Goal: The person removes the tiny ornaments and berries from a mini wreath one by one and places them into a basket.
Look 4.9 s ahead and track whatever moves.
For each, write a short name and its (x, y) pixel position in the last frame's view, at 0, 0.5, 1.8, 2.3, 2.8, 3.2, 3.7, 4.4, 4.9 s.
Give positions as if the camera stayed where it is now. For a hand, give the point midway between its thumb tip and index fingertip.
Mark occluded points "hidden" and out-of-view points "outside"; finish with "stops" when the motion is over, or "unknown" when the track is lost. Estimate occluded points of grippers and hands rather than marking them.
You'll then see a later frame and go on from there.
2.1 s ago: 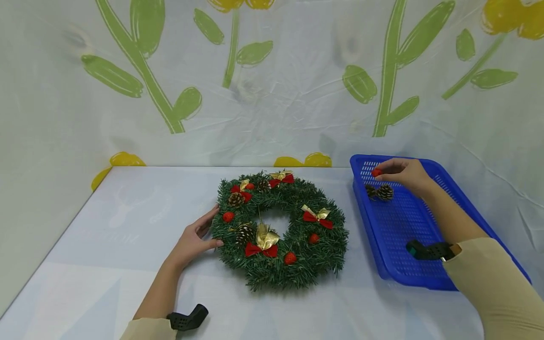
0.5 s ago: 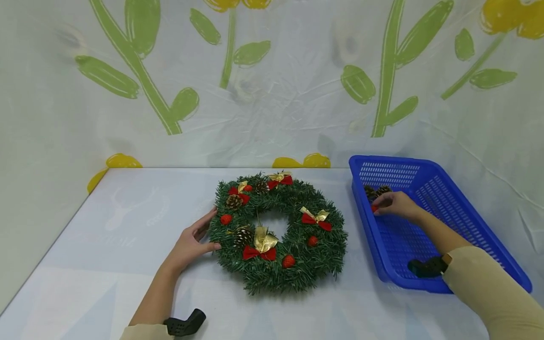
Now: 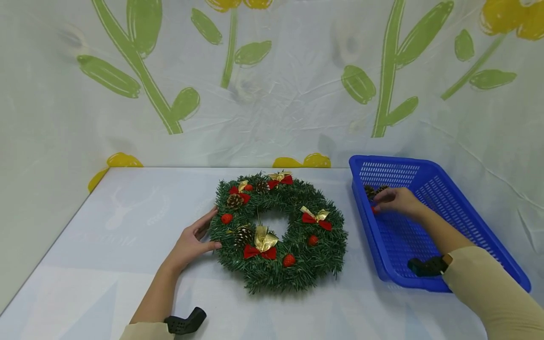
right hand: (374, 207) (375, 198) (380, 191) (374, 199) (361, 209) (349, 219) (336, 232) (316, 240) (311, 241)

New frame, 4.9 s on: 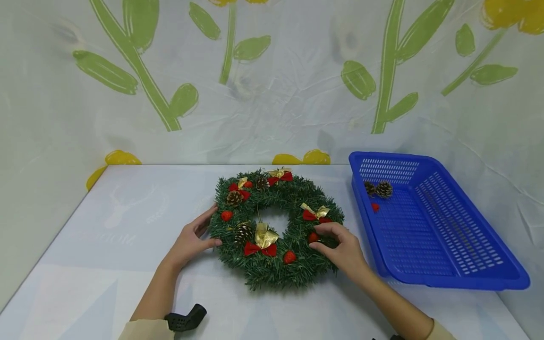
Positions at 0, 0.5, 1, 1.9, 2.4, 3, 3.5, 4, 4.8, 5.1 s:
small red berry ornament: (313, 238) (314, 239) (314, 238) (316, 237) (318, 235) (321, 242) (325, 246) (330, 242) (350, 218) (357, 212)
right hand: (312, 238) (310, 241) (309, 241) (311, 240) (314, 238) (316, 243) (321, 249) (327, 242) (346, 218) (353, 211)

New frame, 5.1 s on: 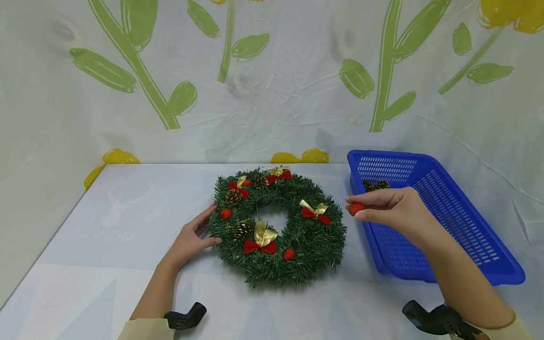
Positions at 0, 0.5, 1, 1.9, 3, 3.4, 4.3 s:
small red berry ornament: (356, 209) (369, 197) (385, 185) (389, 176) (388, 182) (388, 187) (384, 199)
right hand: (351, 208) (364, 197) (383, 186) (386, 177) (386, 183) (386, 188) (381, 200)

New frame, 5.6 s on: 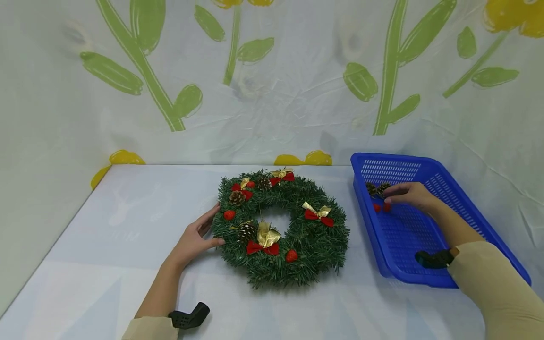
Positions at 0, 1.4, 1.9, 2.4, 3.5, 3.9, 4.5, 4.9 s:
right hand: (384, 198) (390, 177) (382, 180) (376, 184) (355, 199) (344, 209) (320, 223) (309, 231)

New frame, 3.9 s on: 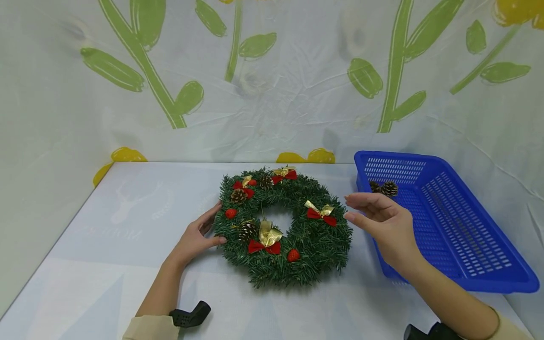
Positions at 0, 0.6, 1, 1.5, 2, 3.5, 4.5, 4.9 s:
small red berry ornament: (293, 255) (293, 255) (293, 255) (293, 255) (293, 255) (294, 256) (298, 249) (303, 246)
right hand: (347, 209) (323, 223) (311, 231) (297, 240) (289, 250) (287, 260) (292, 251) (300, 248)

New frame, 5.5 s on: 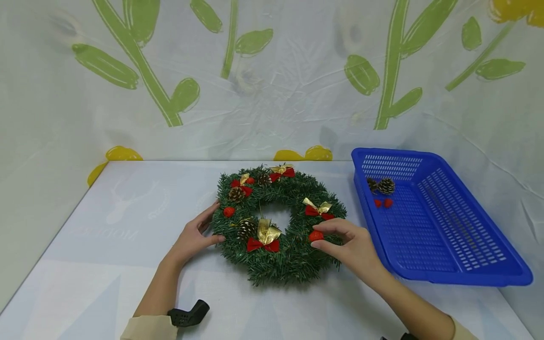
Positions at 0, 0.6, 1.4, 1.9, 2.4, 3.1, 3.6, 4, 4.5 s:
small red berry ornament: (316, 236) (327, 229) (338, 226) (352, 215) (365, 198) (384, 182) (394, 173) (400, 170) (403, 167)
right hand: (313, 238) (325, 230) (336, 226) (350, 216) (365, 197) (385, 180) (393, 171) (399, 169) (403, 167)

